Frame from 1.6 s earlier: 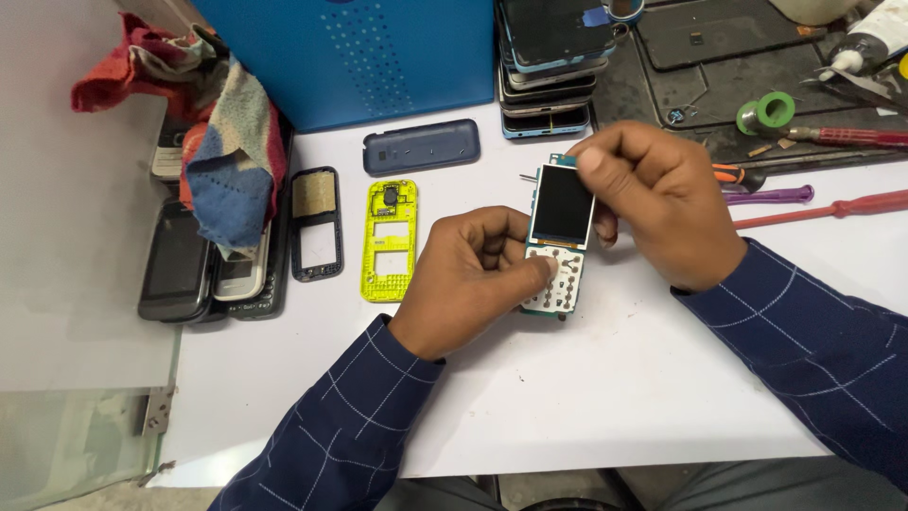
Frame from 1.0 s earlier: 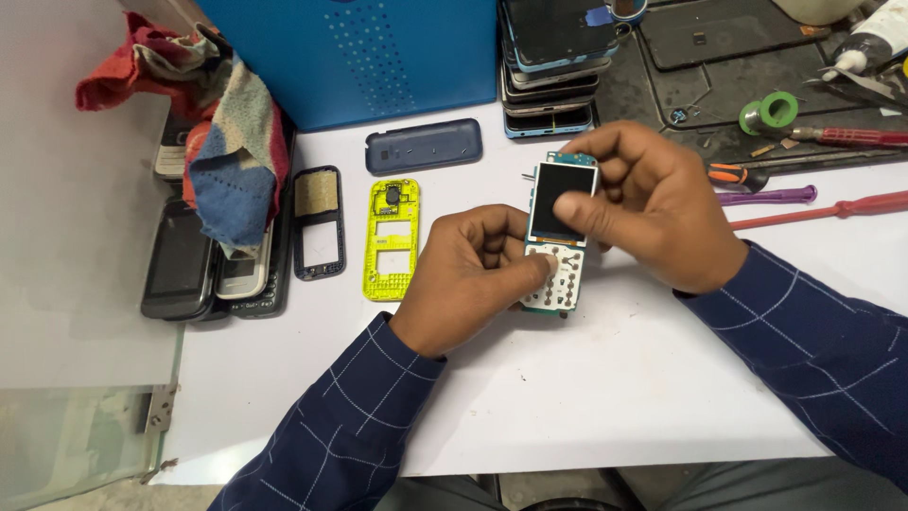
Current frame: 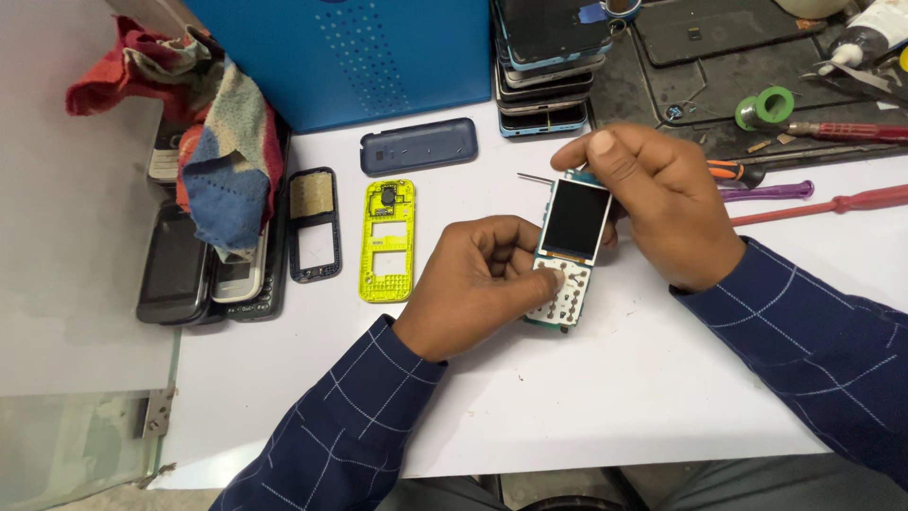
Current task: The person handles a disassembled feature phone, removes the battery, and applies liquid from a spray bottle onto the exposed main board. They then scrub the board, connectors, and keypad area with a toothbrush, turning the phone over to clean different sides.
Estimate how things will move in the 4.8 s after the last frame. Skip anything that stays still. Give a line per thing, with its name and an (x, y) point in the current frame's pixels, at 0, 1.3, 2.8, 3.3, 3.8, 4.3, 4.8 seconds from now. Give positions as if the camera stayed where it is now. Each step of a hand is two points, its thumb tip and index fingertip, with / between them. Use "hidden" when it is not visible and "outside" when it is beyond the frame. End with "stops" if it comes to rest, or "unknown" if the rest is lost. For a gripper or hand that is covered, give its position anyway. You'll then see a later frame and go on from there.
feature phone main board with screen and keypad: (569, 251) (571, 274) (566, 255) (560, 241) (563, 248) (563, 247) (537, 246)
Samsung phone battery: hidden hidden hidden hidden hidden (585, 252) (606, 280)
left hand: (555, 284)/(558, 260) (563, 305)/(563, 288) (566, 279)/(565, 267) (565, 266)/(553, 238) (586, 278)/(561, 241) (584, 274)/(571, 243) (557, 273)/(529, 236)
right hand: (596, 145)/(561, 168) (564, 250)/(567, 232) (611, 209)/(581, 219) (587, 251)/(576, 239) (592, 254)/(577, 242) (598, 253)/(586, 237) (609, 272)/(600, 266)

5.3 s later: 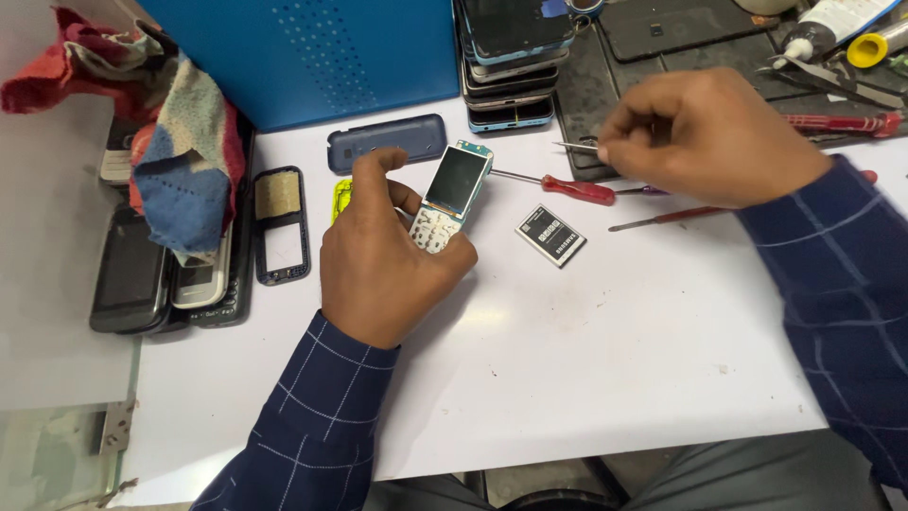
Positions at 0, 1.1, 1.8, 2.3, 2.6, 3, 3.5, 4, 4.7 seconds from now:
feature phone main board with screen and keypad: (447, 203) (471, 250) (471, 250) (471, 250) (471, 250) (471, 250) (471, 250) (475, 246) (488, 236)
left hand: (452, 238)/(397, 159) (426, 206)/(406, 178) outside outside unknown
right hand: (610, 154)/(614, 141) (560, 153)/(572, 154) outside outside unknown

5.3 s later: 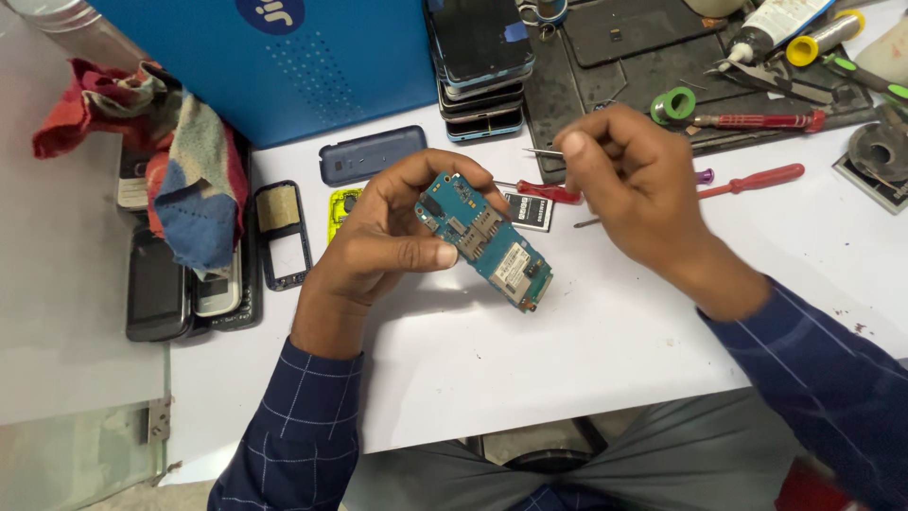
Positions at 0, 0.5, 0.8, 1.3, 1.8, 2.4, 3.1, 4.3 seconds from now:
feature phone main board with screen and keypad: (484, 241) (506, 248) (495, 261) (492, 296) (488, 297) (473, 292) (445, 284) (454, 285)
clear spray bottle: hidden hidden hidden hidden hidden outside outside (840, 294)
left hand: (450, 264)/(479, 181) (472, 280)/(490, 194) (469, 299)/(479, 215) (476, 342)/(475, 244) (474, 329)/(474, 243) (470, 326)/(438, 232) (469, 259)/(441, 208) (466, 319)/(417, 241)
right hand: (568, 151)/(566, 152) (526, 320)/(550, 235) (531, 331)/(542, 253) (535, 339)/(523, 273) (526, 338)/(517, 257) (826, 159)/(869, 111) unknown

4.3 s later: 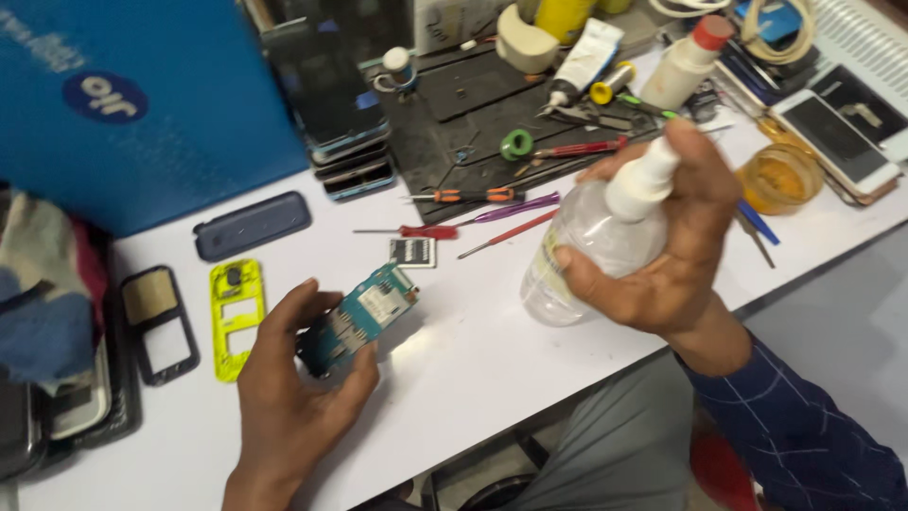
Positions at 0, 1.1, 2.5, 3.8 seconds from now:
feature phone main board with screen and keypad: (355, 321) (360, 310) (375, 313) (373, 309)
clear spray bottle: (596, 241) (624, 264) (405, 366) (411, 357)
left hand: (370, 350)/(306, 283) (376, 343)/(316, 274) (406, 337)/(295, 259) (405, 332)/(298, 258)
right hand: (575, 249)/(687, 137) (613, 286)/(665, 200) (458, 349)/(382, 316) (466, 350)/(391, 300)

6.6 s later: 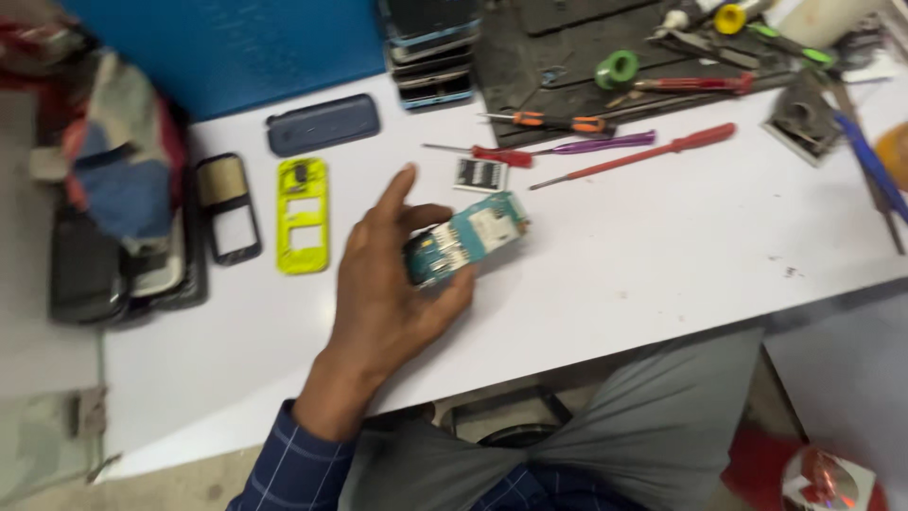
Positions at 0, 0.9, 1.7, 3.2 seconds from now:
feature phone main board with screen and keypad: (465, 238) (495, 274) (509, 233) (457, 222)
left hand: (464, 273)/(406, 168) (462, 329)/(357, 219) (387, 301)/(386, 277) (469, 250)/(456, 182)

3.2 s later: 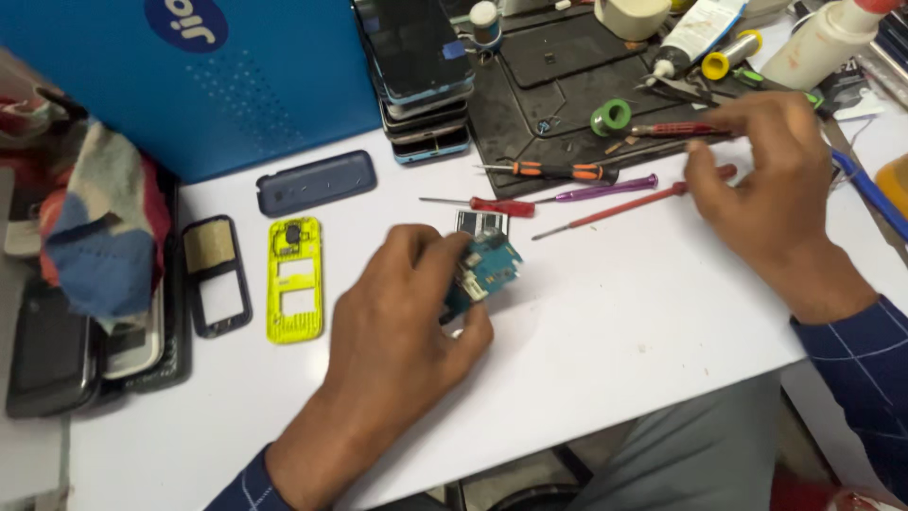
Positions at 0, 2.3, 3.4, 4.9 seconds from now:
feature phone main board with screen and keypad: (465, 281) (461, 310) (478, 314) (494, 330)
blue toothbrush: (874, 194) hidden (600, 307) (610, 314)
left hand: (479, 311)/(462, 238) (469, 331)/(453, 239) (479, 339)/(488, 281) (486, 353)/(498, 297)

